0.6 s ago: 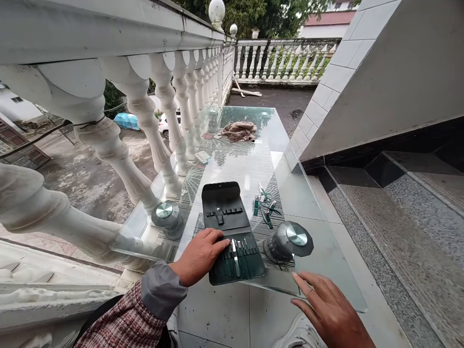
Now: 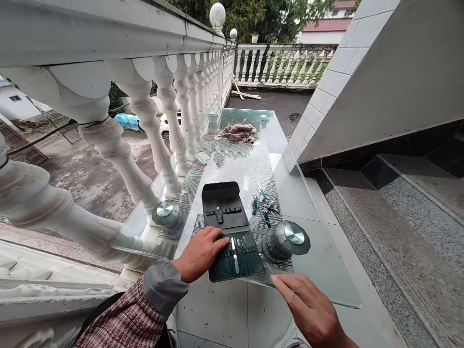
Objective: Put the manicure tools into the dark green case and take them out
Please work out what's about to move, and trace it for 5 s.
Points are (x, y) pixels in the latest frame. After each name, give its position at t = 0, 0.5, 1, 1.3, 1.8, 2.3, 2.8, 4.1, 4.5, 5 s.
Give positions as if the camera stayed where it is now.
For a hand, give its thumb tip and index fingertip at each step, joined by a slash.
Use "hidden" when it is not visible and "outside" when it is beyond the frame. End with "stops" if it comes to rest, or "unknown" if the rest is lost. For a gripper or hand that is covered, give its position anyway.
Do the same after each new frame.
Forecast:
thin metal manicure tool: (270, 272) (261, 266) (254, 264) (255, 264) (256, 254) (287, 271) (281, 260) (258, 257) (258, 255) (257, 253)
right hand: (289, 295)/(273, 279) (275, 285)/(258, 271) (260, 281)/(250, 271) (262, 281)/(252, 271) (259, 265)/(254, 259) (274, 261)/(268, 253) (271, 252)/(277, 261) (272, 265)/(264, 261) (270, 264)/(263, 264) (269, 265)/(259, 258)

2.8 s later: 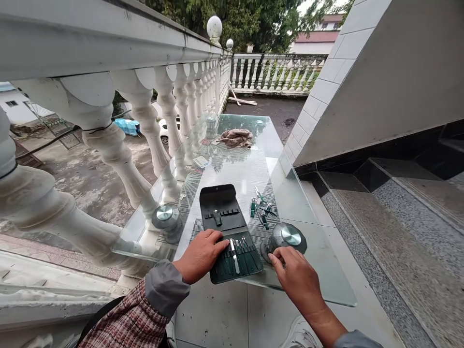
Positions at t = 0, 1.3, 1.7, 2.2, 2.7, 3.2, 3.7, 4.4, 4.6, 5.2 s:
thin metal manicure tool: (280, 261) (257, 258) (257, 256) (256, 255) (259, 262) (264, 251) (255, 244) (250, 243) stops
left hand: (221, 249)/(228, 243) (222, 249)/(229, 243) (222, 248)/(229, 243) (222, 249)/(230, 243) (224, 246)/(229, 242) (252, 276)/(253, 257) (247, 284)/(249, 268) stops
right hand: (270, 254)/(276, 262) (271, 266)/(263, 262) (269, 265)/(262, 265) (268, 265)/(258, 259) (271, 261)/(264, 265) (264, 247)/(262, 241) (255, 232)/(259, 239) (249, 231)/(253, 236) (247, 232)/(248, 229) (244, 227)/(244, 228)

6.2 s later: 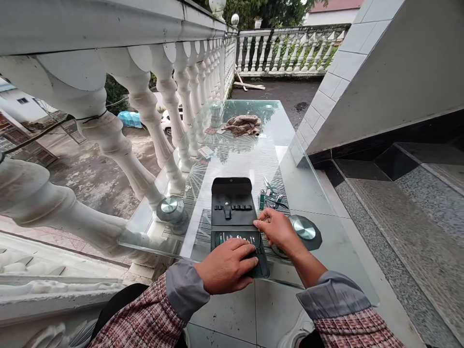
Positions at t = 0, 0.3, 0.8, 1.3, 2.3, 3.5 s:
thin metal manicure tool: (260, 237) (259, 240) (264, 242) (260, 243) (260, 254) (259, 253)
right hand: (254, 223)/(260, 223) (253, 227)/(258, 228) (259, 228)/(265, 229) (256, 224)/(259, 228) (259, 237)/(255, 240) (264, 264)/(264, 262)

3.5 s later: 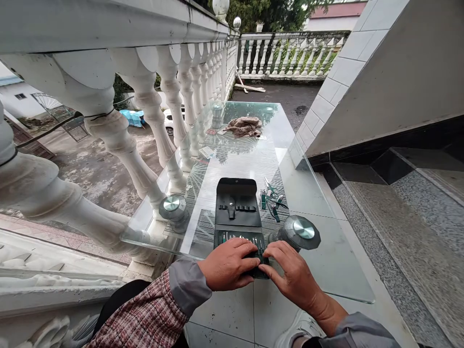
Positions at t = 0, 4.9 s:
left hand: (254, 280)/(258, 266) outside

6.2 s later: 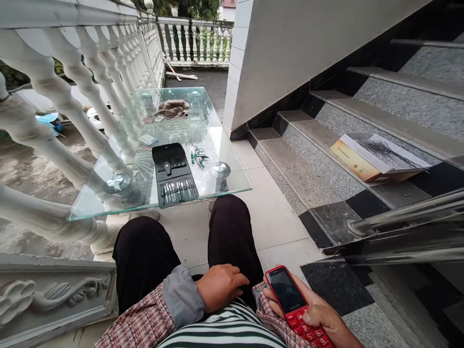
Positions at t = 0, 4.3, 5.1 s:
left hand: (241, 296)/(250, 287) (156, 171)/(163, 166) (156, 173)/(159, 165)
right hand: (306, 315)/(277, 273) (224, 190)/(224, 191) (184, 157)/(184, 154)

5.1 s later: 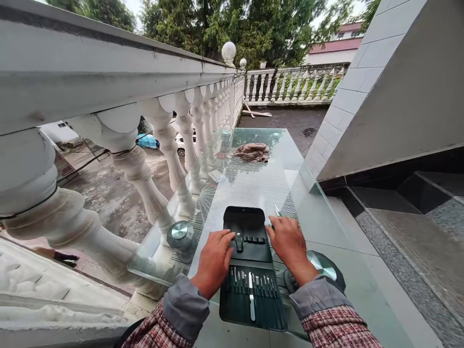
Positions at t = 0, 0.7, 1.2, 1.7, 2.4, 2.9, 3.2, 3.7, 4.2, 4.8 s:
large green nail clipper: (275, 229) (275, 213) (241, 223) (238, 227) (234, 236) (234, 243) (233, 250) (233, 251) (234, 248) (236, 246)
left hand: (230, 247)/(236, 235) (237, 248)/(244, 226) (232, 248)/(237, 249) (233, 250)/(239, 247) (234, 251)/(235, 237) (228, 246)/(232, 239) (230, 249)/(232, 243) (229, 247)/(234, 240) (234, 248)/(242, 242) (226, 240)/(233, 229)
right hand: (268, 226)/(267, 218) (276, 219)/(275, 207) (242, 222)/(242, 216) (238, 225)/(236, 220) (239, 223)/(232, 233) (237, 227)/(234, 237) (232, 238)/(231, 236) (236, 236)/(233, 231) (307, 220)/(315, 212) (296, 234)/(292, 233)

